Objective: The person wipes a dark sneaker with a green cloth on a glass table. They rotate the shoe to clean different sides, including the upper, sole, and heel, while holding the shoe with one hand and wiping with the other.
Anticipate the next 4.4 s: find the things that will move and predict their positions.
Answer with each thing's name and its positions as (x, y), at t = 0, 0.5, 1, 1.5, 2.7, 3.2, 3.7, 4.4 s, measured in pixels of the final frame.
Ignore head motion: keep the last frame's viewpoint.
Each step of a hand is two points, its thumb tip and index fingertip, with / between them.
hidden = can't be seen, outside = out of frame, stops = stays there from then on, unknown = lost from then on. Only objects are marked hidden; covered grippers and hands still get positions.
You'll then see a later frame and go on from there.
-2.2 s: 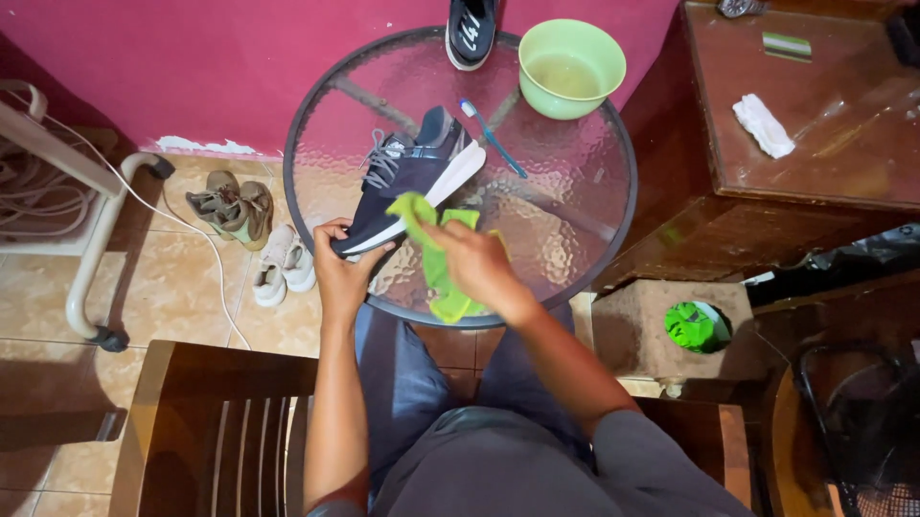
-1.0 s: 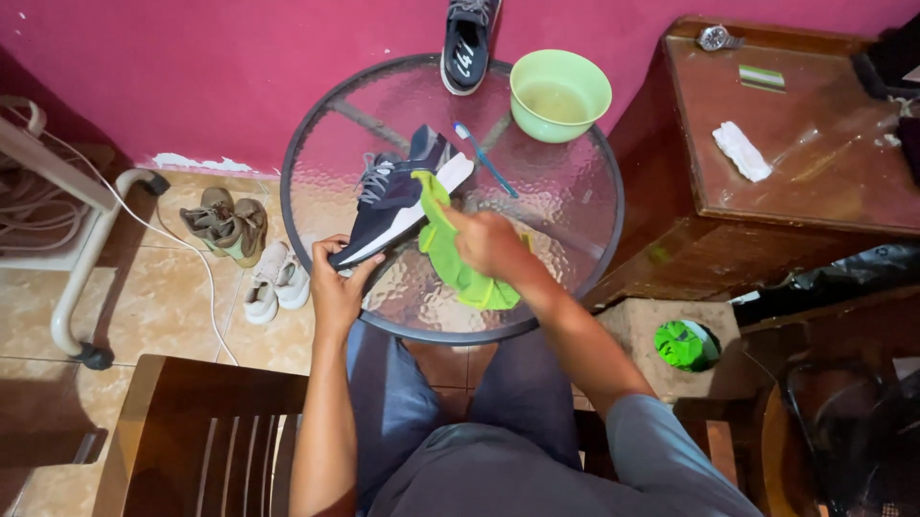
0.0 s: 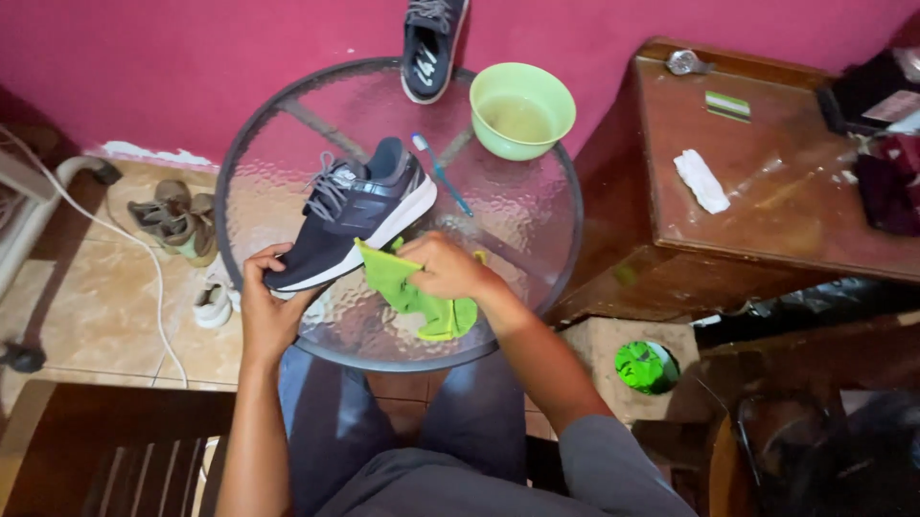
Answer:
navy sneaker with white sole and gray laces: (354, 220) (349, 230) (342, 230) (345, 228) (350, 224) (328, 224) (348, 233) (355, 228)
green cloth: (417, 290) (416, 241) (428, 237) (369, 310) (320, 274) (368, 237) (410, 343) (431, 315)
left hand: (323, 277)/(276, 271) (330, 285)/(286, 244) (324, 288)/(268, 236) (306, 288)/(272, 239) (326, 293)/(312, 287) (331, 303)/(256, 229) (334, 307)/(256, 230) (338, 308)/(260, 231)
right hand: (411, 274)/(397, 278) (422, 228)/(415, 213) (453, 213)/(445, 210) (405, 270)/(398, 257) (305, 295)/(297, 272) (385, 248)/(371, 246) (423, 311)/(399, 296) (439, 324)/(435, 293)

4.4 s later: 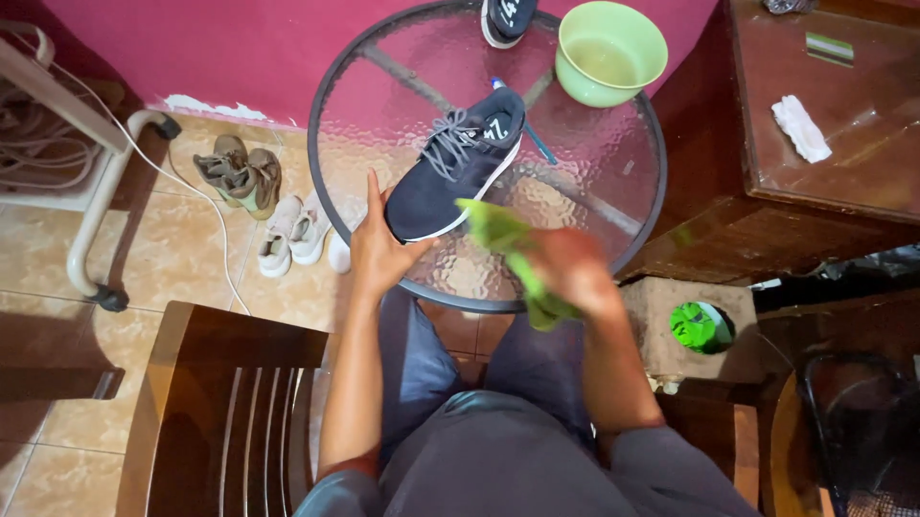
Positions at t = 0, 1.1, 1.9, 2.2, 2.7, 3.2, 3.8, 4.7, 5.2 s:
navy sneaker with white sole and gray laces: (456, 165) (475, 148) (473, 159) (477, 146) (466, 163) (458, 166) (453, 158) stops
green cloth: (517, 256) (474, 213) (499, 217) (481, 183) (506, 208) (520, 280) (609, 246) (369, 320) (422, 374)
left hand: (436, 244)/(367, 166) (432, 238)/(373, 170) (430, 242)/(375, 167) (431, 241)/(376, 170) (430, 243)/(375, 166) (430, 246)/(373, 168) (424, 228)/(375, 173) (297, 314)/(230, 298) (450, 394)/(417, 305)
right hand: (525, 265)/(522, 235) (441, 250)/(429, 223) (449, 261)/(443, 247) (432, 227)/(418, 196) (539, 187)/(531, 210) (532, 252)/(521, 268) (629, 214)/(641, 179) (413, 310)/(389, 292) (430, 298)/(400, 297)

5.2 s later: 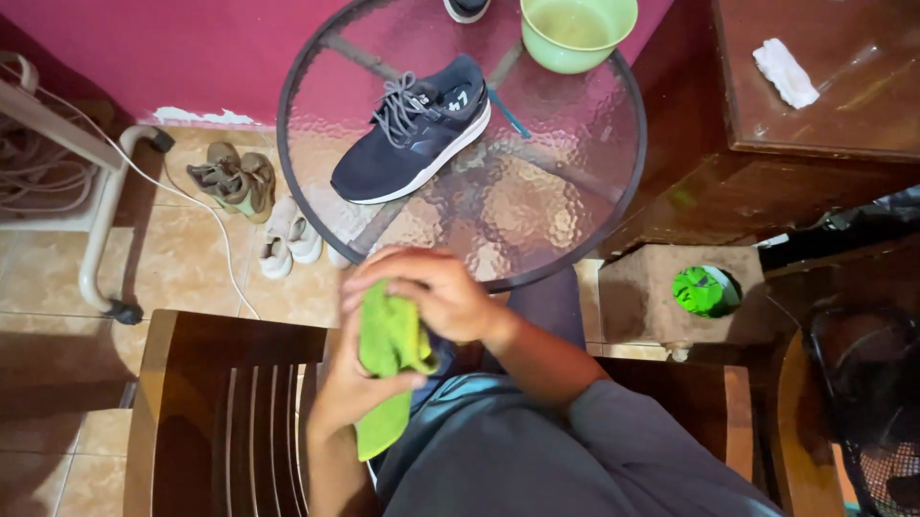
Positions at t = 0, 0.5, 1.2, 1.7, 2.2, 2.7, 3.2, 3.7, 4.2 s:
navy sneaker with white sole and gray laces: (413, 136) (413, 136) (414, 139) (426, 146) (430, 144) (440, 147) (452, 146) (437, 153) (425, 163)
green cloth: (390, 359) (438, 321) (494, 222) (505, 212) (449, 188) (512, 239) (526, 212) (487, 189) (496, 186)
left hand: (425, 377)/(387, 292) (452, 345)/(438, 279) (402, 211)/(335, 160) (439, 246)/(370, 181) (450, 244)/(387, 184) (449, 259)/(402, 185) (465, 85)/(410, 116) (418, 99)/(420, 63) (403, 121)/(390, 140)
right hand: (382, 283)/(355, 285) (437, 323)/(430, 290) (493, 246)/(487, 225) (508, 220)/(513, 191) (452, 206)/(455, 194) (515, 208)/(514, 230) (534, 199)/(532, 192) (477, 236)/(488, 191) (488, 225)/(502, 193)

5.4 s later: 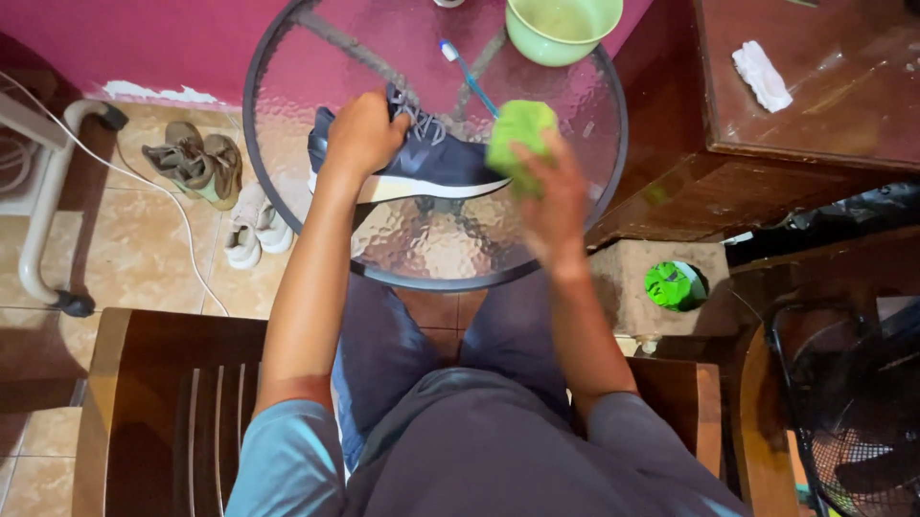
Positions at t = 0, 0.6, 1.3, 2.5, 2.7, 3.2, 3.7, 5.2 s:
navy sneaker with white sole and gray laces: (411, 152) (412, 138) (406, 124) (399, 123) (400, 121) (399, 120) (397, 117) (399, 113)
green cloth: (520, 142) (564, 144) (493, 135) (489, 142) (430, 146) (482, 130) (470, 183) (429, 184)
left hand: (402, 116)/(387, 115) (397, 101)/(376, 111) (396, 88)/(373, 86) (391, 83)/(369, 97) (391, 85)/(370, 93) (390, 82)/(368, 96) (389, 82)/(364, 80) (387, 76)/(366, 86)
right hand: (515, 175)/(515, 146) (565, 183)/(568, 123) (486, 168)/(512, 103) (506, 108)/(507, 78) (425, 190)/(410, 157) (482, 144)/(488, 113) (514, 172)/(516, 165) (388, 165)/(393, 131)

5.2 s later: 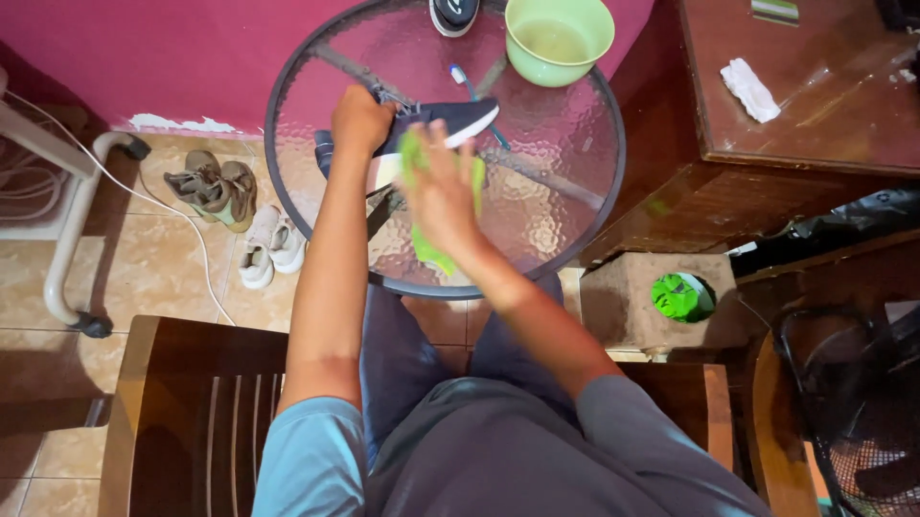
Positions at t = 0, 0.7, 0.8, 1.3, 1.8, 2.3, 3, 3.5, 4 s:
navy sneaker with white sole and gray laces: (405, 135) (425, 179) (425, 177) (409, 159) (385, 145) (383, 134) (429, 166) (455, 155) (452, 231)
green cloth: (436, 198) (532, 191) (529, 188) (520, 199) (385, 256) (562, 135) (450, 163) (444, 220) (506, 161)
left hand: (395, 102)/(375, 111) (419, 206)/(388, 172) (408, 219)/(394, 172) (371, 188)/(330, 163) (348, 171)/(324, 169) (302, 174)/(326, 168) (370, 232)/(403, 223) (389, 232)/(423, 218) (408, 264)/(446, 255)
right hand: (397, 181)/(401, 150) (572, 168)/(550, 192) (567, 173)/(542, 194) (551, 179)/(538, 177) (387, 290)/(379, 286) (604, 140)/(568, 113) (419, 234)/(412, 201) (421, 311)/(412, 263) (518, 154)/(517, 110)

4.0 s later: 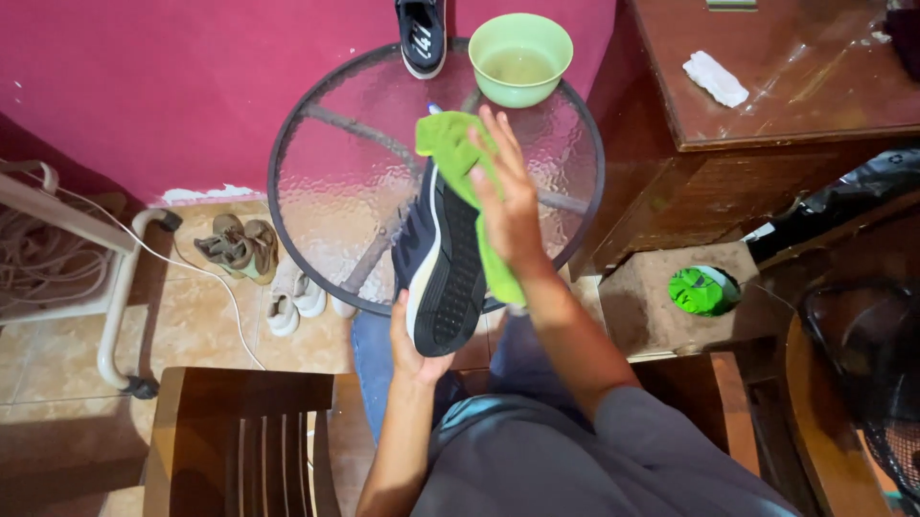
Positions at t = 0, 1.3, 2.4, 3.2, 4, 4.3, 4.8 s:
navy sneaker with white sole and gray laces: (441, 251) (351, 174) (441, 223) (436, 276) (401, 262) (412, 281) (334, 208)
green cloth: (467, 180) (514, 254) (498, 252) (514, 250) (445, 288) (476, 211) (462, 306)
left hand: (403, 287)/(440, 274) (321, 240)/(358, 230) (387, 283)/(426, 272) (388, 326)/(415, 314) (399, 334)/(352, 299) (420, 345)/(359, 308) (354, 268)/(279, 260)
right hand: (477, 171)/(469, 133) (559, 207)/(544, 216) (490, 275)/(499, 243) (494, 273)/(512, 243) (432, 324)/(430, 295) (460, 251)/(453, 243) (462, 270)/(461, 254)

